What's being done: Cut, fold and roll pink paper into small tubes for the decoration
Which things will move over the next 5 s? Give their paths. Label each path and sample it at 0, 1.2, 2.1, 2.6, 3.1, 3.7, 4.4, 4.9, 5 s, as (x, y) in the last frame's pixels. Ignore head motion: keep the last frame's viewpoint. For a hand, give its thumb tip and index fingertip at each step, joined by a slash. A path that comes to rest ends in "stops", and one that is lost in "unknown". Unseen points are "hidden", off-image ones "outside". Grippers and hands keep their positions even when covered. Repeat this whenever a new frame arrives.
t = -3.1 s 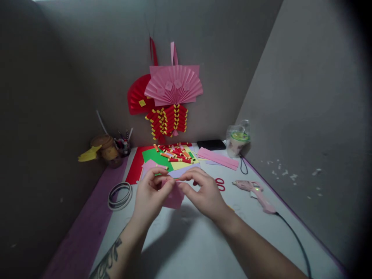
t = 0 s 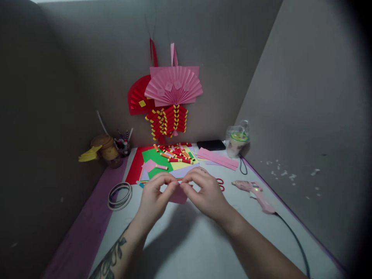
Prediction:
small pink paper sheet: (178, 195) (182, 193) (179, 193) (167, 194) (166, 201) (171, 205) stops
yellow utility knife: hidden hidden hidden (215, 201) (208, 194) (193, 196) (195, 205) (196, 208) (196, 208)
left hand: (176, 181)/(175, 187) (168, 176)/(167, 183) (179, 183)/(177, 189) (159, 190)/(161, 195) (179, 200)/(182, 200) (167, 207)/(166, 208) (167, 213)/(175, 209) (172, 211)/(181, 207) (172, 211)/(181, 207)
right hand: (185, 182)/(185, 185) (190, 180)/(190, 188) (189, 173)/(194, 179) (201, 176)/(207, 183) (210, 196)/(209, 193) (197, 197)/(193, 196) (196, 203)/(195, 203) (197, 208)/(194, 208) (197, 208)/(194, 209)

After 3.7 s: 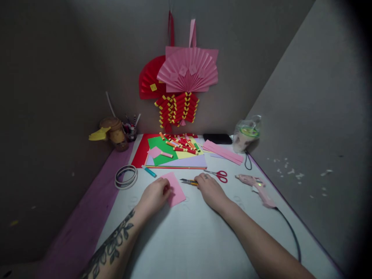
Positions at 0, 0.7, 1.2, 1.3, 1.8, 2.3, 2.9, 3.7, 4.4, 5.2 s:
yellow utility knife: (196, 183) (197, 191) (198, 194) (197, 194) (197, 195) (199, 199) (196, 206) (193, 184) (197, 203) (194, 207)
left hand: (170, 190)/(169, 191) (170, 196)/(177, 193) (174, 195)/(183, 192) (174, 195)/(183, 192) (175, 195)/(183, 192) (176, 195)/(183, 192) (177, 195)/(181, 193) (170, 194)/(171, 194) (176, 193)/(180, 194) (176, 192)/(177, 195)
right hand: (199, 185)/(195, 184) (198, 190)/(196, 190) (199, 194)/(196, 195) (198, 194)/(195, 195) (198, 195)/(196, 197) (199, 198)/(197, 200) (199, 205)/(195, 206) (193, 183)/(191, 183) (200, 201)/(196, 203) (198, 204)/(194, 207)

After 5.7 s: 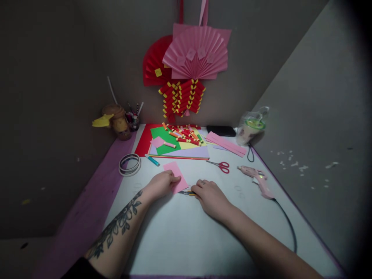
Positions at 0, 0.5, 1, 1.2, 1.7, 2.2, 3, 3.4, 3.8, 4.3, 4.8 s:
small pink paper sheet: (176, 177) (176, 178) (176, 178) (176, 177) (177, 172) (178, 166) (177, 164) (177, 165) (177, 166) (177, 167) (179, 171)
yellow utility knife: (195, 195) (199, 182) (217, 174) stops
left hand: (180, 180)/(180, 183) (176, 181)/(181, 180) (173, 184)/(172, 179) (170, 186)/(170, 185) (172, 177)/(168, 170) (170, 170)/(174, 169) (170, 171)/(171, 172) (169, 170)/(172, 170) (170, 171)/(173, 171) (170, 171)/(172, 174) (174, 173)/(172, 180)
right hand: (198, 192)/(193, 195) (201, 183)/(196, 181) (196, 179)/(191, 173) (186, 178)/(185, 176) (181, 174)/(186, 177) (185, 166)/(181, 165) (185, 165)/(180, 164) (186, 166)/(182, 164) (185, 167)/(181, 165) (185, 166)/(182, 165) (184, 168)/(187, 172)

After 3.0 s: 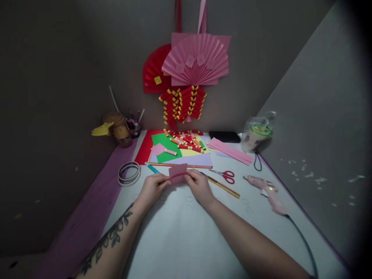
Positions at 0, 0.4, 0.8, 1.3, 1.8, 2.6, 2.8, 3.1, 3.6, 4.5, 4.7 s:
small pink paper sheet: (178, 174) (178, 175) (178, 176) (178, 177) (180, 182) (181, 185) (181, 186) (183, 188) (183, 191) (178, 190) (177, 192)
left hand: (170, 181)/(172, 183) (169, 180)/(172, 180) (170, 181)/(173, 181) (171, 181)/(172, 185) (174, 184)/(172, 191) (174, 185)/(176, 190) (174, 185)/(177, 185) stops
right hand: (186, 175)/(181, 174) (187, 176)/(183, 174) (186, 177)/(182, 175) (186, 176)/(182, 175) (185, 179)/(188, 183) (184, 181)/(186, 184) (185, 182)/(184, 182) (187, 183)/(185, 180) (191, 183)/(189, 183) (185, 186)/(181, 186) (185, 187)/(179, 188)

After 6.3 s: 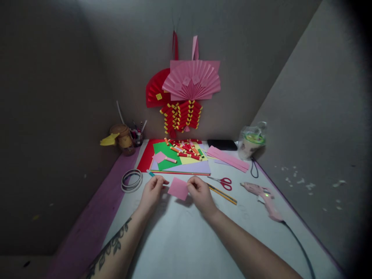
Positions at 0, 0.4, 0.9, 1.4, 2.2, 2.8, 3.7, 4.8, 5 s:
small pink paper sheet: (178, 188) (187, 174) (188, 183) (189, 186) (190, 184) (191, 180) (188, 179) (185, 187) (186, 189)
left hand: (164, 179)/(167, 183) (186, 176)/(185, 182) (182, 179)/(184, 186) (184, 182)/(182, 191) (187, 184)/(187, 187) (188, 185)/(186, 193) (185, 181)/(181, 190) (186, 183)/(185, 181) (188, 185)/(184, 177)
right hand: (188, 185)/(190, 189) (193, 175)/(194, 178) (191, 178)/(194, 182) (192, 179)/(194, 175) (194, 179)/(192, 176) (195, 176)/(194, 171) (191, 180)/(196, 172) (191, 181)/(194, 186) (191, 183)/(194, 188)

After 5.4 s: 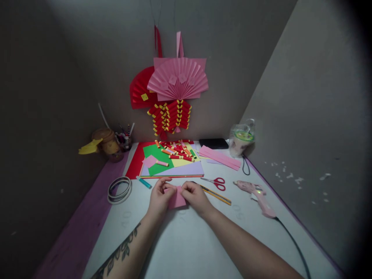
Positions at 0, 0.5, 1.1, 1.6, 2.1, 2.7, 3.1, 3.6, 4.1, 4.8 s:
small pink paper sheet: (177, 198) (177, 209) (175, 205) (168, 196) (175, 201) (166, 193) (174, 201) (170, 190) (165, 202) (164, 202)
yellow utility knife: (212, 193) (212, 193) (212, 193) (212, 193) (212, 193) (212, 193) (212, 193) (212, 193) (210, 195) (188, 193)
left hand: (177, 188)/(171, 181) (178, 192)/(176, 197) (175, 189)/(173, 194) (164, 181)/(162, 186) (163, 179)/(163, 185) (162, 182)/(161, 186) (178, 191)/(174, 196) (165, 180)/(164, 188) (166, 196)/(169, 184) (161, 213)/(164, 189)
right hand: (181, 192)/(185, 195) (180, 197)/(184, 201) (179, 194)/(180, 196) (182, 195)/(183, 197) (179, 194)/(181, 197) (181, 193)/(182, 196) (179, 193)/(181, 196) (184, 190)/(183, 193) (217, 198)/(215, 194) (201, 193)/(195, 193)

